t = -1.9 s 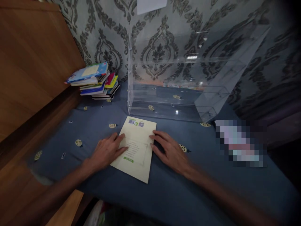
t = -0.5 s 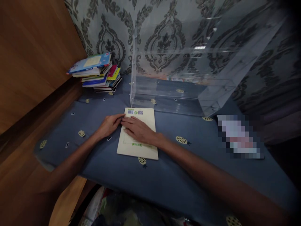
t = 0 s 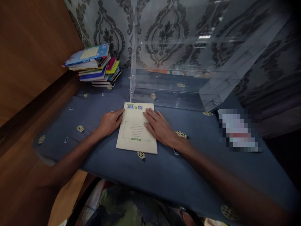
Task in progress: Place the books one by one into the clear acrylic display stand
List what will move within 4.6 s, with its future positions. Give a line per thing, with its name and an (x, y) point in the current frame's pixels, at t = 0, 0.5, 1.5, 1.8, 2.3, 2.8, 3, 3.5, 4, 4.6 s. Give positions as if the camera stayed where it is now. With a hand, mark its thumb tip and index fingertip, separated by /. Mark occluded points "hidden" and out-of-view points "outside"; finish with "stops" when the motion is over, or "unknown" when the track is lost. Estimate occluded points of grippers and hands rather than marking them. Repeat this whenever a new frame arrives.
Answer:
cream and green paperback book: (138, 126) (138, 126) (167, 170) (182, 140) (160, 131) (139, 125) stops
left hand: (121, 116)/(124, 110) (121, 117)/(127, 111) (141, 145)/(154, 135) (153, 131)/(156, 126) (147, 124)/(140, 132) (129, 120)/(121, 126) (124, 115)/(121, 118) (126, 113)/(130, 106) (138, 121)/(144, 116) (135, 153)/(150, 155)
right hand: (145, 124)/(141, 113) (144, 156)/(138, 138) (200, 212)/(186, 194) (216, 152)/(202, 135) (175, 118)/(169, 118) (153, 115)/(153, 113) (150, 114)/(146, 111) (144, 113)/(139, 107) (154, 115)/(149, 107) (154, 115)/(149, 107)

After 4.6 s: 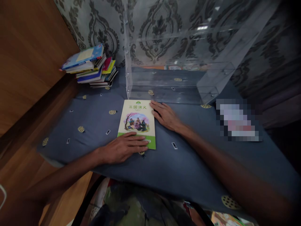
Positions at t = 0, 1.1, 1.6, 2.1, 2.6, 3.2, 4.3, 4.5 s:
cream and green paperback book: (137, 122) (137, 123) (140, 128) (145, 128) (146, 127) (145, 127) (148, 128) (148, 129)
left hand: (135, 150)/(149, 151) (123, 123)/(130, 117) (133, 121)/(140, 116) (159, 147)/(166, 128) (161, 137)/(158, 136) (157, 139)/(154, 132) (139, 123)/(139, 115) (137, 122)/(139, 114)
right hand: (152, 112)/(147, 104) (148, 134)/(144, 122) (141, 160)/(139, 144) (151, 170)/(142, 165) (192, 112)/(182, 110) (178, 129)/(172, 134) (156, 161)/(148, 153) (159, 161)/(154, 146)

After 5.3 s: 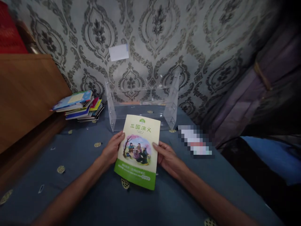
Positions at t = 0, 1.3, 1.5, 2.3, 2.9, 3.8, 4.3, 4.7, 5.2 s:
cream and green paperback book: (139, 149) (139, 168) (133, 160) (139, 171) (144, 171) (145, 167) (150, 159) (144, 138) (144, 136)
left hand: (128, 135)/(130, 133) (157, 164)/(158, 141) (150, 157)/(154, 155) (138, 150)/(136, 151) (139, 152)/(140, 157) (132, 144)/(133, 149) (136, 134)/(141, 139) (130, 130)/(130, 136) (130, 133)/(127, 146)
right hand: (152, 143)/(145, 141) (154, 157)/(148, 148) (153, 156)/(149, 151) (155, 163)/(143, 156) (160, 160)/(145, 153) (155, 147)/(146, 146) (163, 139)/(151, 138) (159, 139)/(155, 129) (159, 144)/(154, 135)

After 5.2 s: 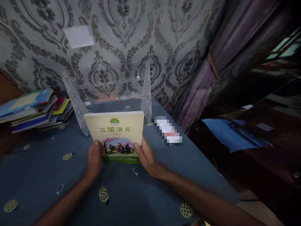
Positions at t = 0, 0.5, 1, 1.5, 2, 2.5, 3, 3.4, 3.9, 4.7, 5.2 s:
cream and green paperback book: (117, 139) (112, 144) (115, 143) (125, 151) (128, 156) stops
left hand: (98, 140)/(100, 153) (90, 138)/(102, 142) (112, 156)/(112, 148) (113, 152)/(116, 138) (112, 156)/(121, 147) (111, 156)/(120, 147) (108, 158)/(120, 148) (123, 144)/(125, 134) (141, 173)/(150, 164) (110, 144)/(115, 136) (110, 144)/(115, 137)
right hand: (134, 144)/(129, 134) (137, 136)/(127, 132) (136, 142)/(129, 135) (138, 142)/(132, 136) (130, 149)/(119, 145) (126, 138)/(121, 132) (131, 137)/(127, 131) (135, 132)/(129, 128) (134, 133)/(129, 129) (132, 140)/(127, 132) (111, 185)/(100, 176)

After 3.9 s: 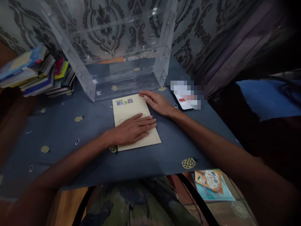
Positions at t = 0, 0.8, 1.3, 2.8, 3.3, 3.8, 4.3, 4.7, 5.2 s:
cream and green paperback book: (135, 120) (135, 120) (135, 120) (111, 127) (111, 127) (114, 129) (121, 120) stops
left hand: (149, 134)/(159, 127) (118, 109)/(122, 101) (117, 109)/(122, 102) (136, 128)/(132, 114) (132, 123)/(130, 124) (105, 122)/(105, 118) (111, 121)/(110, 119) (122, 142)/(117, 126) (119, 143)/(118, 139)
right hand: (144, 96)/(137, 93) (141, 105)/(136, 97) (120, 142)/(110, 135) (123, 169)/(115, 169) (139, 142)/(131, 140) (132, 124)/(128, 116) (132, 128)/(125, 121) (138, 143)/(127, 137) (138, 143)/(128, 128)

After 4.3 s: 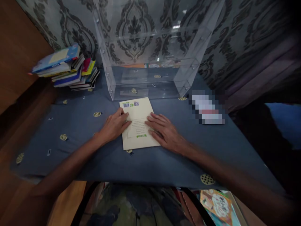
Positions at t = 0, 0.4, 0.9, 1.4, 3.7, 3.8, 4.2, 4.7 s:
cream and green paperback book: (139, 122) (138, 122) (140, 121) (139, 122) (147, 88) (146, 88) (146, 92) (164, 42)
left hand: (129, 122)/(127, 120) (139, 143)/(135, 127) (137, 144)/(135, 140) (115, 131)/(131, 124) (120, 53)/(134, 52) (120, 52)/(133, 53) (126, 53)/(132, 60) outside
right hand: (150, 131)/(143, 123) (155, 148)/(145, 140) (155, 148)/(148, 131) (156, 143)/(149, 139) (174, 52)/(170, 71) (173, 53)/(170, 71) (160, 71)/(161, 78) outside/(195, 4)

